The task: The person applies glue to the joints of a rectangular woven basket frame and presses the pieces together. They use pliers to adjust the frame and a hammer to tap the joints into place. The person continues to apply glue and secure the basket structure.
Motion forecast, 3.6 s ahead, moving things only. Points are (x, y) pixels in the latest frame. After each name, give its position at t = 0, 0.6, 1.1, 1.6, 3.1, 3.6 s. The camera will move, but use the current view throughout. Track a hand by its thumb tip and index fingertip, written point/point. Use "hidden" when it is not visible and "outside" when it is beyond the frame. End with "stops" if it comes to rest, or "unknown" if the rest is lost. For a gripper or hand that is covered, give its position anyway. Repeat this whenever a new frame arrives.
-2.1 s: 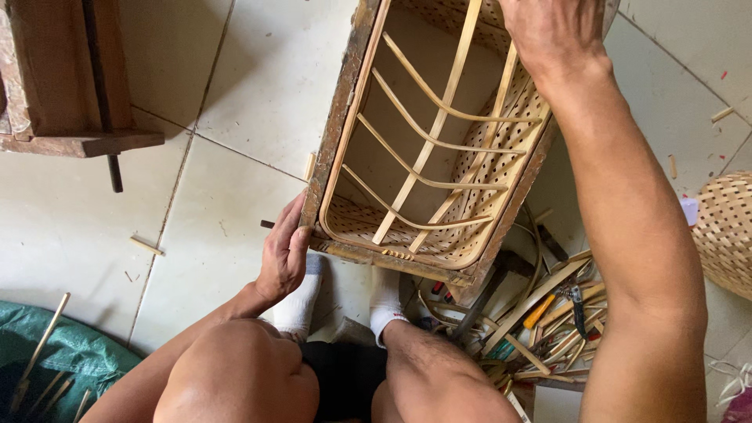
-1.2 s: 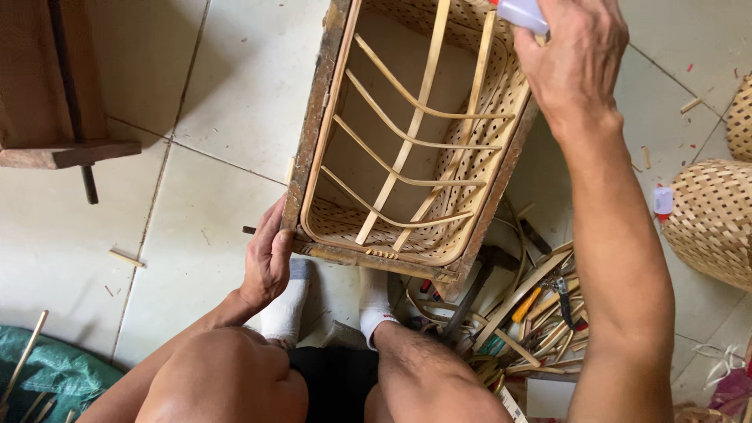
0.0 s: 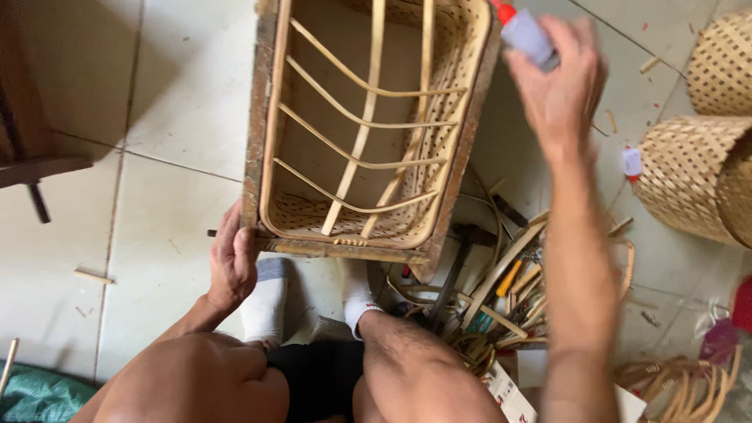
wooden mold frame with woven basket: (364, 115) (361, 115) (359, 118) (359, 118) (357, 145) (366, 147)
small glue bottle with red nozzle: (525, 35) (480, 121) (476, 131) (465, 176) (446, 236) (397, 216)
left hand: (244, 228)/(246, 196) (240, 224)/(245, 195) (242, 226)/(245, 196) (241, 227)/(245, 197) (243, 223)/(246, 194) (258, 221)/(252, 184)
right hand: (511, 52)/(529, 26) (487, 119)/(476, 127) (484, 134)/(472, 141) (469, 182)/(460, 185) (448, 239)/(441, 239) (409, 224)/(403, 198)

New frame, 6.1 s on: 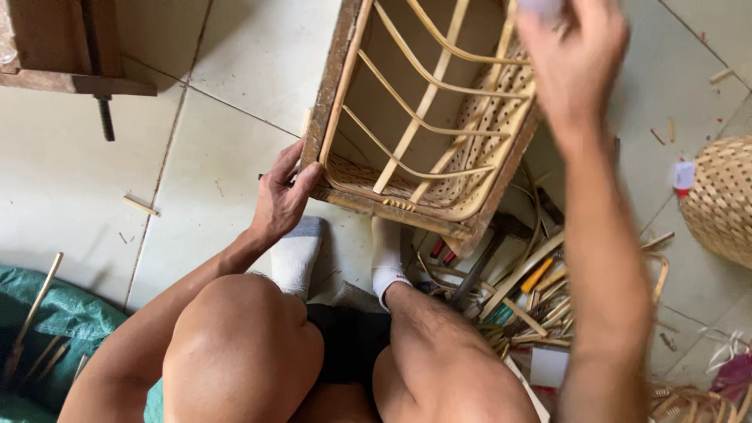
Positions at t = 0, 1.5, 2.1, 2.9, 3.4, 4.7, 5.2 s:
wooden mold frame with woven basket: (432, 85) (421, 126) (417, 123) (430, 98) (429, 83) (435, 88) (442, 80)
small glue bottle with red nozzle: hidden (497, 236) (482, 228) (530, 169) (542, 119) (572, 93) outside
left hand: (316, 167)/(311, 136) (290, 160)/(311, 143) (293, 159)/(311, 140) (292, 159)/(309, 145) (290, 159)/(305, 146) (295, 157)/(305, 141) (296, 155)/(304, 137)

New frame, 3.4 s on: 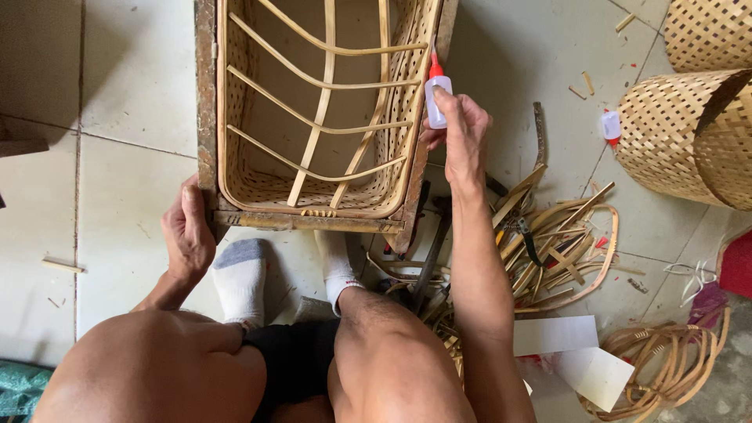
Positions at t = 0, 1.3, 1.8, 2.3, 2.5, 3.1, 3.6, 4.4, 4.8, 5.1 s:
wooden mold frame with woven basket: (323, 85) (329, 86) (331, 76) (332, 74) (330, 75) (323, 74) (317, 92) (305, 115) (301, 118) (298, 121)
small glue bottle with red nozzle: (438, 99) (456, 67) outside outside outside outside (307, 69) (338, 223) stops
left hand: (187, 188)/(211, 172) (192, 186)/(208, 167) (195, 183)/(207, 163) (194, 182)/(208, 163) (194, 183)/(208, 164) (194, 184)/(207, 164) (184, 182)/(205, 161) (171, 174)/(203, 152) (170, 175)/(199, 152) (170, 173)/(197, 149)
right hand: (444, 96)/(436, 110) (451, 65)/(453, 67) outside outside outside outside (320, 83)/(309, 54) (349, 233)/(343, 209) (351, 230)/(345, 206) (352, 225)/(341, 204)

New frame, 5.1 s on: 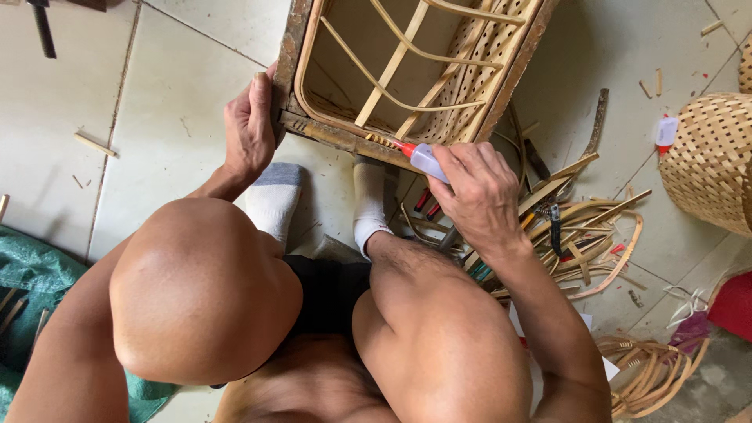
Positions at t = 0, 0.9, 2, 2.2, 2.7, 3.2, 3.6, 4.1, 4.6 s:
wooden mold frame with woven basket: (409, 49) (405, 57) outside outside outside hidden outside outside outside
small glue bottle with red nozzle: (427, 161) (462, 172) (578, 108) (582, 85) stops
left hand: (258, 77)/(283, 60) (257, 73)/(279, 57) outside outside outside unknown
right hand: (436, 173)/(437, 147) (465, 182)/(473, 158) (568, 97)/(586, 93) (562, 95)/(589, 90) outside outside (490, 153)/(499, 137) (432, 151)/(435, 147) (455, 141)/(463, 151)

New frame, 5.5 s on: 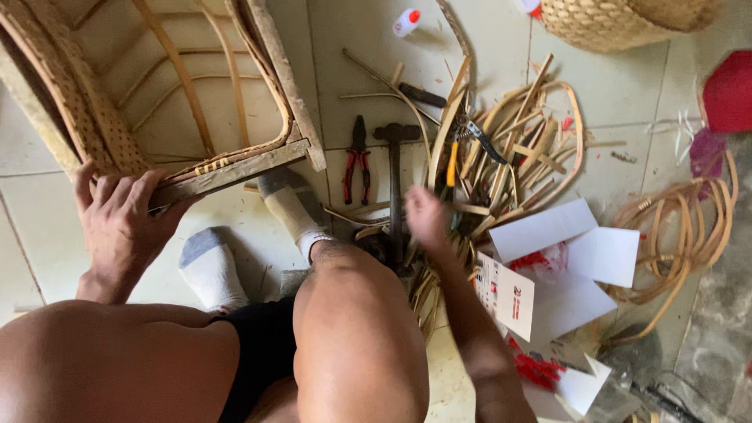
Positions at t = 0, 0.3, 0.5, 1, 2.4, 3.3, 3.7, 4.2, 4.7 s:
wooden mold frame with woven basket: (159, 82) (172, 83) (161, 95) (121, 83) (96, 78) (93, 69) (44, 76) (23, 79) (34, 92)
dark-bladed knife with wooden handle: hidden hidden hidden hidden (326, 179) (321, 166) (237, 174) (188, 227) (196, 249)
left hand: (189, 197)/(159, 186) (181, 193)/(150, 165) (210, 193)/(177, 147) (241, 186)/(220, 147) (233, 175)/(229, 131) (246, 168)/(251, 128) (91, 188)/(48, 153) (99, 184)/(78, 155) (133, 180)/(84, 152)
right hand: (411, 190)/(411, 186) (425, 192)/(430, 186) (442, 209)/(448, 208) (411, 222)/(421, 219) (323, 196)/(308, 154) (318, 177)/(295, 144) (231, 195)/(204, 150) (122, 232)/(141, 200) (155, 245)/(157, 209)

